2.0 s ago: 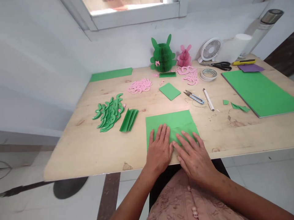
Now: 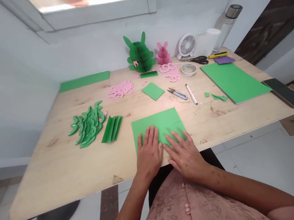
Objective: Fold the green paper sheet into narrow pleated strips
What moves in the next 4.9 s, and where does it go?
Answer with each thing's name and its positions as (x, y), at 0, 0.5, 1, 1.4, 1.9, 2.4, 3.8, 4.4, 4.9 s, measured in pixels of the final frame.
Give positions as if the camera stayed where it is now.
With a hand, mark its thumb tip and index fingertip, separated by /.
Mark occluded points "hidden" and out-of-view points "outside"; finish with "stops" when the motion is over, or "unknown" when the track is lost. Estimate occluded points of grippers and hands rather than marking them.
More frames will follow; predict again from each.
left hand: (159, 143)/(158, 129) (158, 143)/(158, 129) (160, 144)/(159, 130) (161, 143)/(160, 130) (174, 138)/(170, 125) unknown
right hand: (169, 160)/(164, 146) (188, 149)/(182, 139) (181, 145)/(175, 133) (181, 135)/(176, 125) (181, 134)/(176, 125) (183, 134)/(177, 125) (178, 134)/(170, 124) (157, 168)/(150, 149) (191, 155)/(184, 142)

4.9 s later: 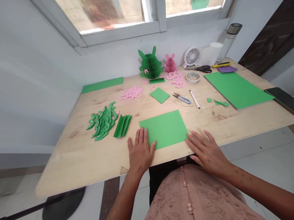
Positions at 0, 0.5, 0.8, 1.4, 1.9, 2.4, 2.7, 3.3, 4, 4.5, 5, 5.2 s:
creased green paper sheet: (164, 130) (164, 130) (164, 130) (164, 132) (165, 135) (159, 125) (156, 111) (163, 109) (165, 104) (162, 106) (164, 107) (166, 108)
right hand: (191, 154)/(185, 142) (178, 152)/(173, 139) (180, 151)/(174, 139) (175, 129)/(171, 120) (174, 116)/(172, 113) (177, 98)/(175, 93) (180, 101)/(182, 93) (172, 104)/(175, 97) (167, 102)/(166, 98) (172, 99)/(174, 92) (172, 103)/(177, 89) (171, 103)/(176, 90)

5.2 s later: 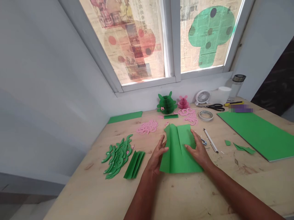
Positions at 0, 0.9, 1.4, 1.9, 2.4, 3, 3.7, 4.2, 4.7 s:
creased green paper sheet: (181, 149) (182, 152) (180, 145) (181, 146) (180, 151) (183, 155) stops
left hand: (168, 149)/(165, 135) (173, 156)/(171, 135) (157, 148)/(157, 135) (159, 146)/(160, 134) (174, 150)/(171, 139) (180, 153)/(173, 136) (175, 151)/(172, 138) (181, 158)/(176, 141) (175, 154)/(171, 140)
right hand: (186, 143)/(190, 130) (188, 142)/(185, 133) unknown

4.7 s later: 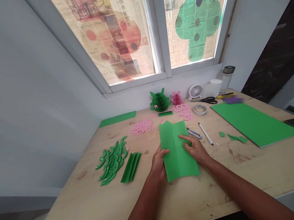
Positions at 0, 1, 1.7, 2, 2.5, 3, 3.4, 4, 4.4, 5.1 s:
creased green paper sheet: (178, 151) (180, 153) (178, 153) (179, 155) (181, 156) (182, 158) (181, 158) (179, 157) (181, 159) (185, 163)
left hand: (170, 151)/(166, 138) (176, 151)/(173, 140) (171, 152)/(171, 142) (166, 142)/(179, 142) (166, 141)/(180, 140) (175, 145)/(168, 136) (176, 146)/(172, 141) (174, 145)/(172, 141) (177, 147)/(174, 141) (185, 153)/(185, 151)
right hand: (185, 144)/(178, 136) (182, 147)/(174, 140) (183, 147)/(175, 140) (181, 148)/(174, 140) (180, 146)/(174, 139) (179, 143)/(172, 142) (180, 144)/(175, 151) (178, 146)/(175, 142) (180, 141)/(179, 132) (185, 136)/(183, 138)

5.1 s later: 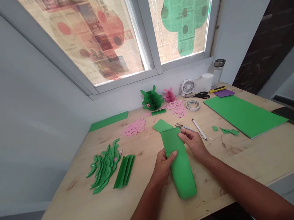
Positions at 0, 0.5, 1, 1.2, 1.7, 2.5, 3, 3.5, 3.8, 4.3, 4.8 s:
creased green paper sheet: (179, 163) (181, 165) (181, 166) (181, 166) (180, 168) (179, 170) stops
left hand: (178, 152)/(179, 149) (178, 154)/(179, 151) (179, 154)/(180, 153) (179, 155)/(180, 153) (176, 152)/(177, 148) (170, 138)/(170, 138) (174, 138)/(170, 141) (166, 136)/(164, 141) (169, 138)/(168, 137) (171, 137)/(172, 136) (172, 138)/(173, 136)
right hand: (178, 134)/(176, 137) (180, 134)/(179, 139) (180, 134)/(181, 141) (180, 134)/(181, 141) (178, 136)/(181, 144) (178, 138)/(179, 144) (177, 138)/(179, 145) (178, 137)/(178, 143) (178, 137)/(178, 143) (177, 137)/(177, 142) (177, 136)/(179, 145)

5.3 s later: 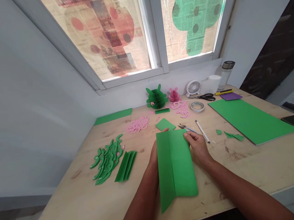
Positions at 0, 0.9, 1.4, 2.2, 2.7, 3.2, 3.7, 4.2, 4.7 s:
creased green paper sheet: (176, 167) (177, 163) (181, 161) (183, 157) (185, 157) (182, 156) (181, 157) (181, 155) (180, 154)
left hand: (166, 131)/(169, 129) (167, 140)/(169, 134) (169, 139)/(168, 129) (172, 138)/(171, 130) (187, 150)/(177, 128) (186, 151)/(175, 127) (185, 152)/(175, 128) (184, 146)/(180, 130) (182, 149)/(181, 134)
right hand: (183, 134)/(182, 139) (183, 135)/(179, 132) (187, 131)/(181, 131) (186, 132)/(181, 131) (186, 132)/(182, 131) (184, 133)/(183, 129) (185, 132)/(182, 127) (185, 134)/(183, 131) (187, 134)/(181, 134)

